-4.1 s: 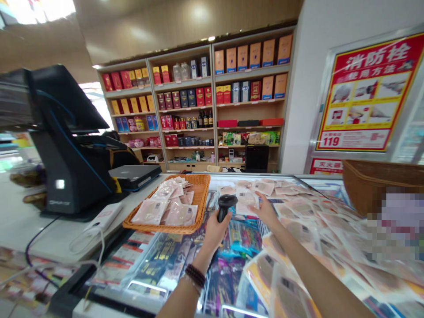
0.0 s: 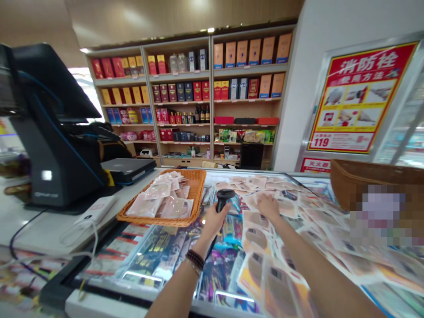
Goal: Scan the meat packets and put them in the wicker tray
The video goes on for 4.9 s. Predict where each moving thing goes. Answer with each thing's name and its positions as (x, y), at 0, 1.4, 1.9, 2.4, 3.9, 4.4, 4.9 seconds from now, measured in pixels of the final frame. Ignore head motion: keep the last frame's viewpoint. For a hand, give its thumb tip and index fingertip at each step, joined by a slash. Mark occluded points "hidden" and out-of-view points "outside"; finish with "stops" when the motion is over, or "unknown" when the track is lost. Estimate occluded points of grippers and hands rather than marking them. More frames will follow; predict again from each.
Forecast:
black handheld barcode scanner: (224, 197) (226, 198) (227, 197) (196, 182) (212, 187) (231, 199) (238, 202)
clear meat packet: (255, 201) hidden hidden (227, 184) (172, 205) stops
clear meat packet: hidden hidden hidden hidden (250, 206) (247, 199) (245, 193)
left hand: (232, 201)/(224, 211) (232, 204)/(225, 211) (233, 204)/(225, 211) (204, 189)/(198, 197) (221, 194)/(213, 203) (240, 206)/(231, 214) (246, 210)/(237, 218)

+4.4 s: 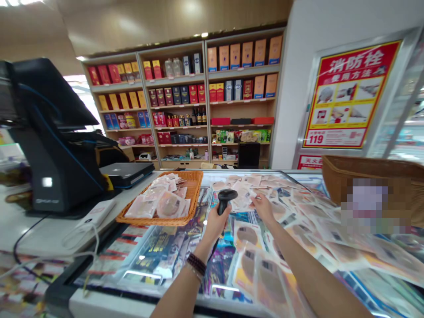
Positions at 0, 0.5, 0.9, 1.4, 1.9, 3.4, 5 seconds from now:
black handheld barcode scanner: (226, 198) (232, 200) (233, 200) (222, 193) (175, 185) (223, 197) (228, 200)
clear meat packet: (240, 197) (238, 192) (239, 192) (222, 185) (205, 178) (175, 205) (175, 205)
clear meat packet: hidden hidden hidden hidden hidden (240, 201) (244, 187)
left hand: (233, 204)/(226, 212) (240, 208)/(231, 216) (239, 208)/(231, 217) (228, 200)/(221, 209) (180, 193)/(175, 202) (231, 202)/(223, 211) (236, 207)/(227, 214)

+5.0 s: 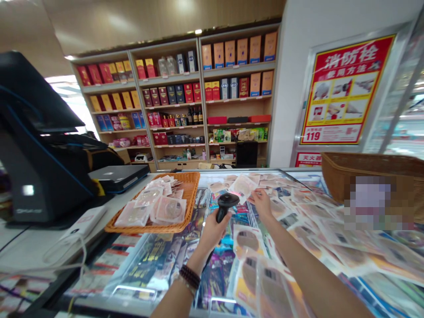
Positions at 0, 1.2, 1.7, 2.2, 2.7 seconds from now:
black handheld barcode scanner: (227, 203) (138, 195) (141, 205) (206, 186) (222, 196)
clear meat packet: (242, 188) (184, 187) (168, 212) stops
clear meat packet: (248, 241) (248, 241) (248, 241) (248, 241) (240, 210)
left hand: (235, 211)/(226, 218) (147, 200)/(144, 211) (150, 213)/(146, 225) (214, 195)/(206, 205) (230, 201)/(223, 209)
right hand: (248, 188)/(255, 192) (192, 185)/(199, 185) (196, 198)/(196, 194) (247, 210)/(250, 202) (242, 200)/(249, 203)

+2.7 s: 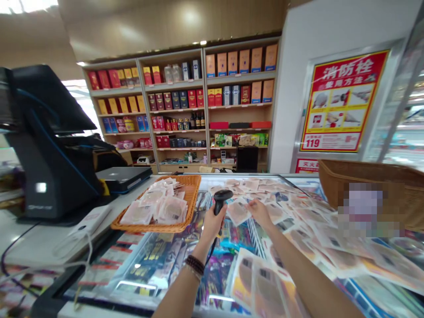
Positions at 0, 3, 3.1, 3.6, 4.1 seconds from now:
black handheld barcode scanner: (222, 198) (193, 191) (206, 191) (226, 198) (222, 201)
clear meat packet: (238, 212) (171, 210) stops
clear meat packet: hidden hidden hidden (252, 209) (239, 204)
left hand: (229, 202)/(223, 211) (201, 198)/(195, 209) (213, 198)/(206, 207) (233, 205)/(226, 213) (229, 207)/(222, 216)
right hand: (241, 203)/(248, 206) (232, 199)/(229, 197) (245, 199)/(241, 195) (256, 210)/(255, 201) (241, 209)/(244, 202)

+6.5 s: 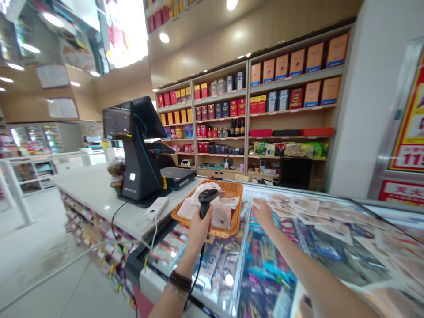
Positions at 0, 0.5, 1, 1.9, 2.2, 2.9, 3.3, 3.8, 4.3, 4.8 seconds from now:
black handheld barcode scanner: (207, 198) (267, 204) (265, 212) (262, 212) (262, 212) (271, 213) (271, 213) (265, 209) (215, 192) (211, 198)
clear meat packet: hidden hidden (301, 224) (287, 227) (291, 227) (298, 212) (299, 211) (297, 214) (244, 189) (221, 212)
left hand: (214, 204)/(209, 214) (278, 214)/(266, 222) (276, 220)/(266, 228) (271, 220)/(262, 229) (271, 220)/(263, 229) (280, 224)/(270, 231) (280, 223)/(269, 231) (274, 215)/(266, 223) (223, 198)/(218, 208) (219, 206)/(213, 216)
right hand: (252, 205)/(250, 201) (327, 229)/(325, 224) (292, 223)/(291, 229) (288, 239)/(286, 222) (288, 236)/(288, 220) (296, 215)/(300, 215) (298, 215)/(302, 215) (298, 218)/(302, 216) (246, 192)/(249, 192) (255, 205)/(252, 197)

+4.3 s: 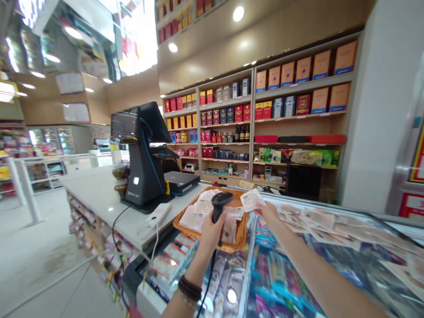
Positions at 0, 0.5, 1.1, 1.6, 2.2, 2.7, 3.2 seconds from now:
black handheld barcode scanner: (221, 201) (216, 208) (286, 221) (282, 230) (277, 226) (278, 224) (279, 222)
clear meat packet: (252, 200) (227, 225) stops
clear meat packet: hidden hidden hidden (323, 240) (298, 233) (303, 233) (303, 222)
left hand: (229, 209)/(223, 219) (224, 217)/(218, 228) (300, 232)/(285, 240) (294, 237)/(282, 248) (287, 237)/(279, 245) unknown
right hand: (252, 202)/(256, 201) (262, 216)/(259, 208) (346, 252)/(338, 240) (312, 245)/(310, 243) (301, 234)/(300, 237) (300, 228)/(305, 232) (302, 223)/(309, 229)

